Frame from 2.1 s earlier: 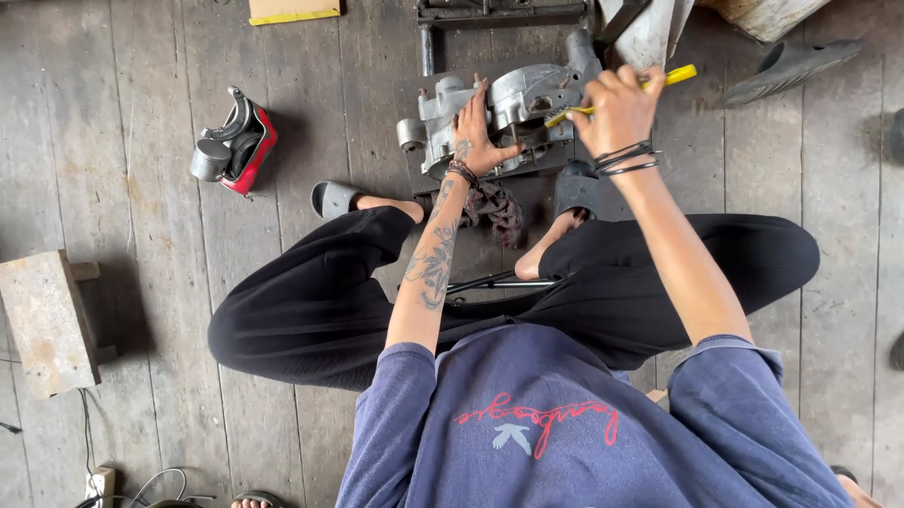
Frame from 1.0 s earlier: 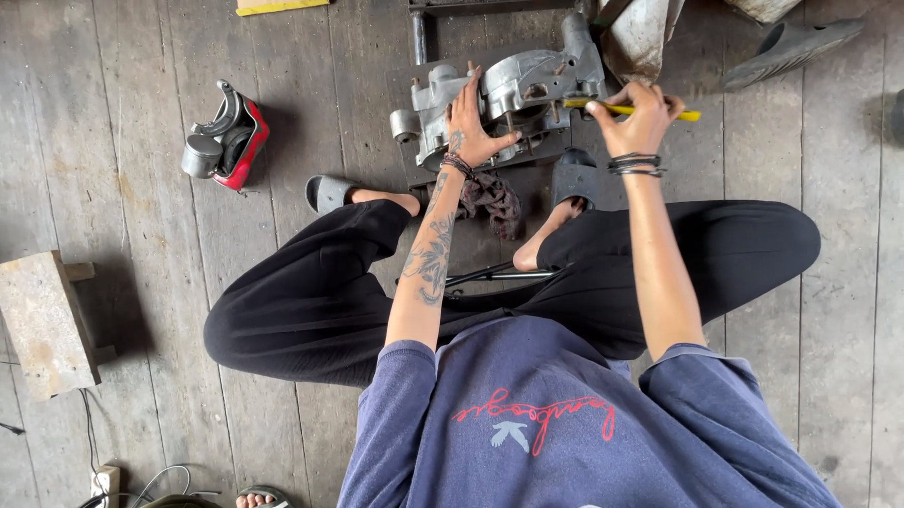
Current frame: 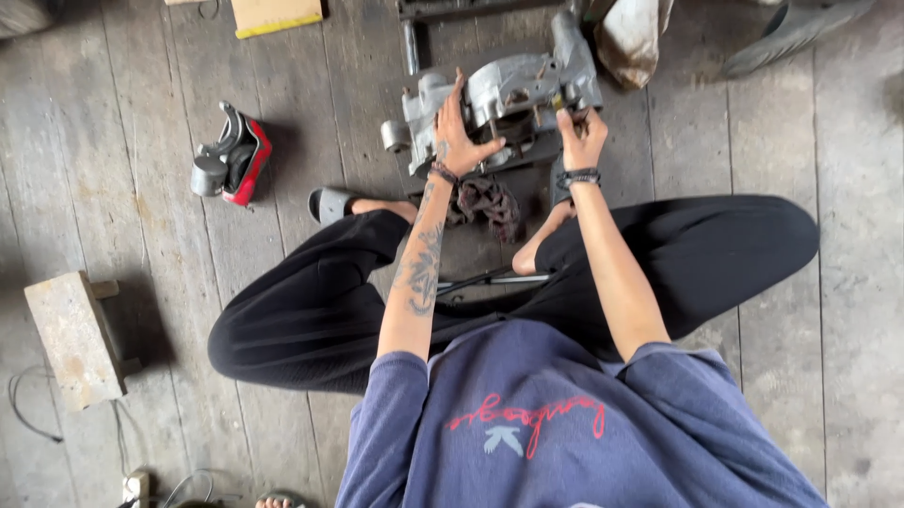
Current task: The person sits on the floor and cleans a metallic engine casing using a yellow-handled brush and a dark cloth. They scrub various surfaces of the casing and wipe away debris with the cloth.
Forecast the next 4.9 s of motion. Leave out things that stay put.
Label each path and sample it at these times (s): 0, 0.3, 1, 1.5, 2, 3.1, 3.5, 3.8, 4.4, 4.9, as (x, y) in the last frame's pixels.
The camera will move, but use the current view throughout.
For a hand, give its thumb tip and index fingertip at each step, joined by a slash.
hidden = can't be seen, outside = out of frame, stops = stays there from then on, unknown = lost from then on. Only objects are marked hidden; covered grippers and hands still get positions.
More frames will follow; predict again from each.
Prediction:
yellow-handled brush: (569, 113) (559, 122) (558, 125) (572, 124) (556, 128) (633, 129) (576, 149) (536, 146) (535, 163) (531, 158)
silver engine casing half: (494, 96) (498, 96) (498, 99) (497, 99) (497, 100) (490, 100) (488, 105) (495, 106) (502, 108) (500, 115)
left hand: (509, 138)/(462, 77) (508, 137)/(462, 75) (505, 139)/(460, 78) (505, 138)/(460, 79) (504, 137)/(458, 79) (507, 140)/(461, 82) (511, 143)/(462, 84) (496, 162)/(461, 93) (469, 168)/(445, 117) (460, 158)/(450, 120)
right hand: (561, 111)/(567, 124) (554, 119)/(563, 131) (552, 121)/(562, 135) (563, 123)/(569, 130) (549, 126)/(560, 136) (597, 115)/(621, 122) (553, 138)/(567, 143) (536, 155)/(537, 148) (520, 160)/(525, 156) (508, 152)/(514, 152)

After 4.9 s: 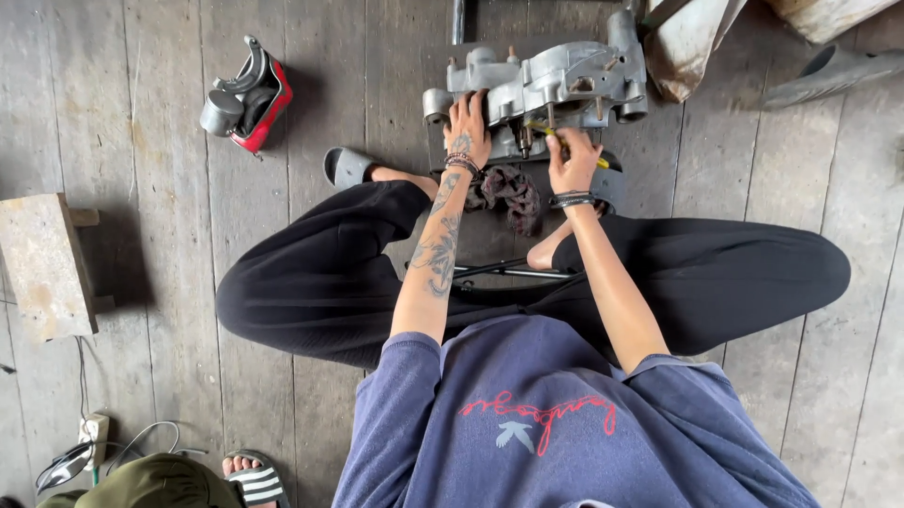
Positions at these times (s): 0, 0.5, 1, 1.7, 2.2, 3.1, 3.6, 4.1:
yellow-handled brush: (568, 144) (564, 142) (567, 145) (572, 140) (594, 162) (457, 157) (460, 138) (458, 158)
left hand: (486, 132)/(483, 90) (487, 131)/(484, 89) (487, 130)/(484, 87) (488, 131)/(485, 88) (466, 148)/(464, 130) (483, 146)/(478, 147) (476, 129)/(468, 129) (471, 147)/(465, 153)
right hand: (546, 133)/(551, 135) (543, 132)/(549, 140) (544, 133)/(549, 140) (545, 128)/(553, 134) (574, 150)/(578, 155) (627, 128)/(626, 107) (575, 88)/(599, 56) (572, 87)/(595, 56)

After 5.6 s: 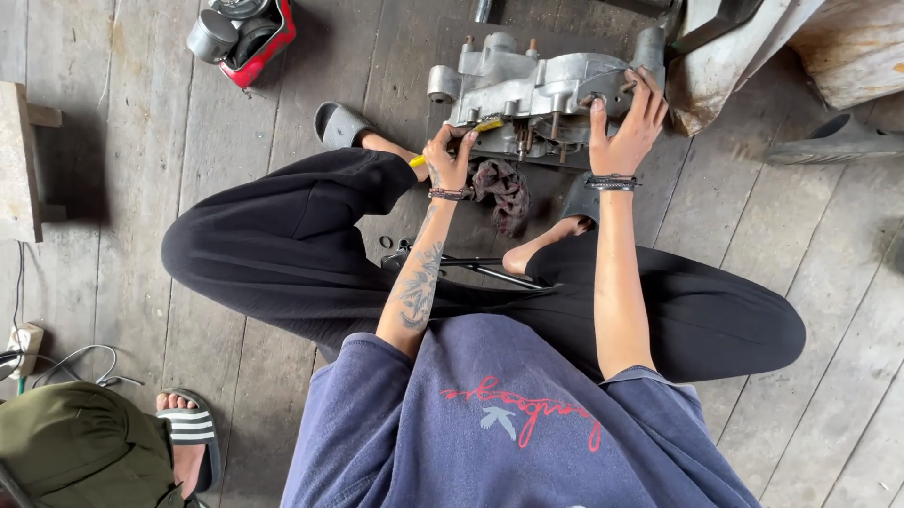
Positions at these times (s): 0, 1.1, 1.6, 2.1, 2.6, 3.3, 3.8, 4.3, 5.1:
yellow-handled brush: (455, 143) (449, 134) (454, 153) (480, 160) (503, 192) (477, 178) (528, 169) (524, 190) hidden
left hand: (474, 132)/(463, 140) (444, 143)/(445, 154) (451, 159)/(444, 164) (479, 166)/(466, 175) (507, 167)/(494, 176) (510, 162)/(498, 153) (526, 167)/(514, 182) (527, 177)/(524, 169) (463, 166)/(463, 164)

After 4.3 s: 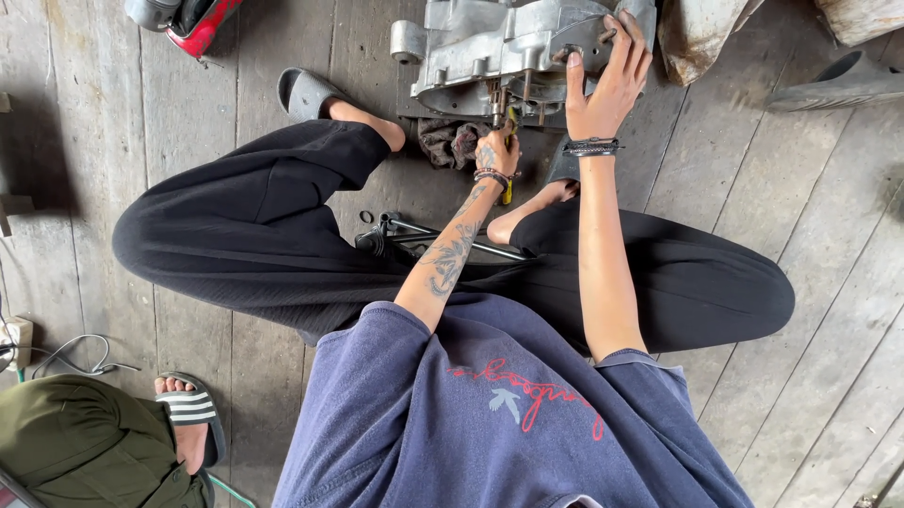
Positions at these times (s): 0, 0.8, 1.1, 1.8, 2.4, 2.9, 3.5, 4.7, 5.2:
yellow-handled brush: (508, 152) hidden hidden (457, 124) (454, 109) (457, 101) (451, 111) (464, 113) (442, 110)
dark cloth: (449, 143) (481, 159) (476, 160) (429, 157) (358, 94) stops
left hand: (511, 138)/(509, 129) (444, 128)/(443, 126) (453, 124)/(452, 122) (465, 126)/(456, 117) (463, 68)/(439, 18) (457, 66)/(445, 26) (459, 69)/(445, 28) (440, 62)/(441, 32) (447, 67)/(446, 35)
right hand: (570, 52)/(604, 18) (573, 56)/(605, 23) (573, 57)/(605, 23) (459, 143)/(466, 119) (452, 126)/(458, 99) (454, 101)/(470, 84) (446, 114)/(464, 98) (471, 128)/(476, 112) (445, 123)/(442, 110)

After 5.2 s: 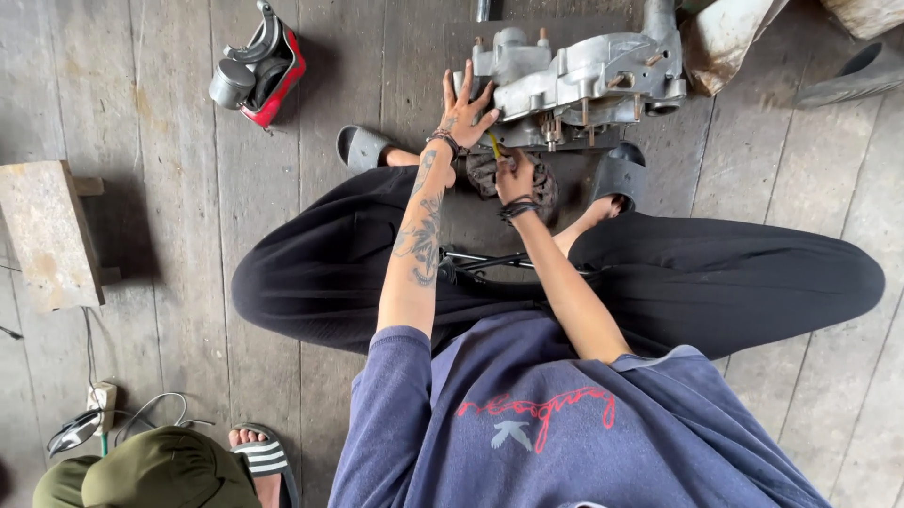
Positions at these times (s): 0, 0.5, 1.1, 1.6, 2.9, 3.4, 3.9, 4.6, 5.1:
yellow-handled brush: (499, 150) (509, 157) (504, 147) (515, 150) (515, 147) (527, 151) (524, 151) hidden hidden
silver engine casing half: (578, 80) (577, 76) (576, 77) (569, 77) (570, 74) (571, 77) (586, 92) (587, 112) (588, 101)
right hand: (503, 161)/(499, 149) (517, 170)/(514, 161) (511, 152)/(506, 150) (523, 160)/(518, 149) (519, 153)/(527, 141) (531, 160)/(535, 152) (521, 157)/(539, 145) (518, 137)/(520, 141) (519, 129)/(518, 142)

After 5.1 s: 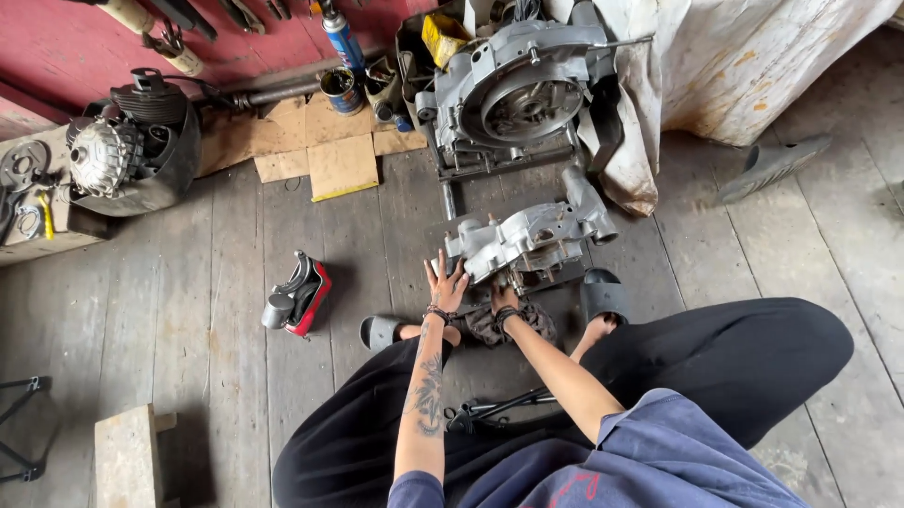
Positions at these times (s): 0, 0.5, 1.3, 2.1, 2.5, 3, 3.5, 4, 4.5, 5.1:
silver engine casing half: (530, 240) (495, 234) (488, 237) (489, 236) (485, 234) (485, 231) (485, 239) (485, 238) (485, 239) (479, 233)
left hand: (470, 272)/(464, 254) (440, 269)/(434, 252) (432, 270)/(425, 255) (435, 267)/(429, 253) (434, 269)/(429, 255) (431, 264)/(427, 251) (435, 271)/(430, 258) (432, 272)/(427, 259) stops
right hand: (495, 279)/(501, 290) (456, 303)/(464, 322) (473, 298)/(477, 318) (470, 298)/(483, 292) (468, 301)/(472, 294) (461, 291)/(462, 292) (463, 295)/(461, 306) (466, 296)/(461, 294) (461, 304)/(458, 316) (473, 293)/(469, 298)

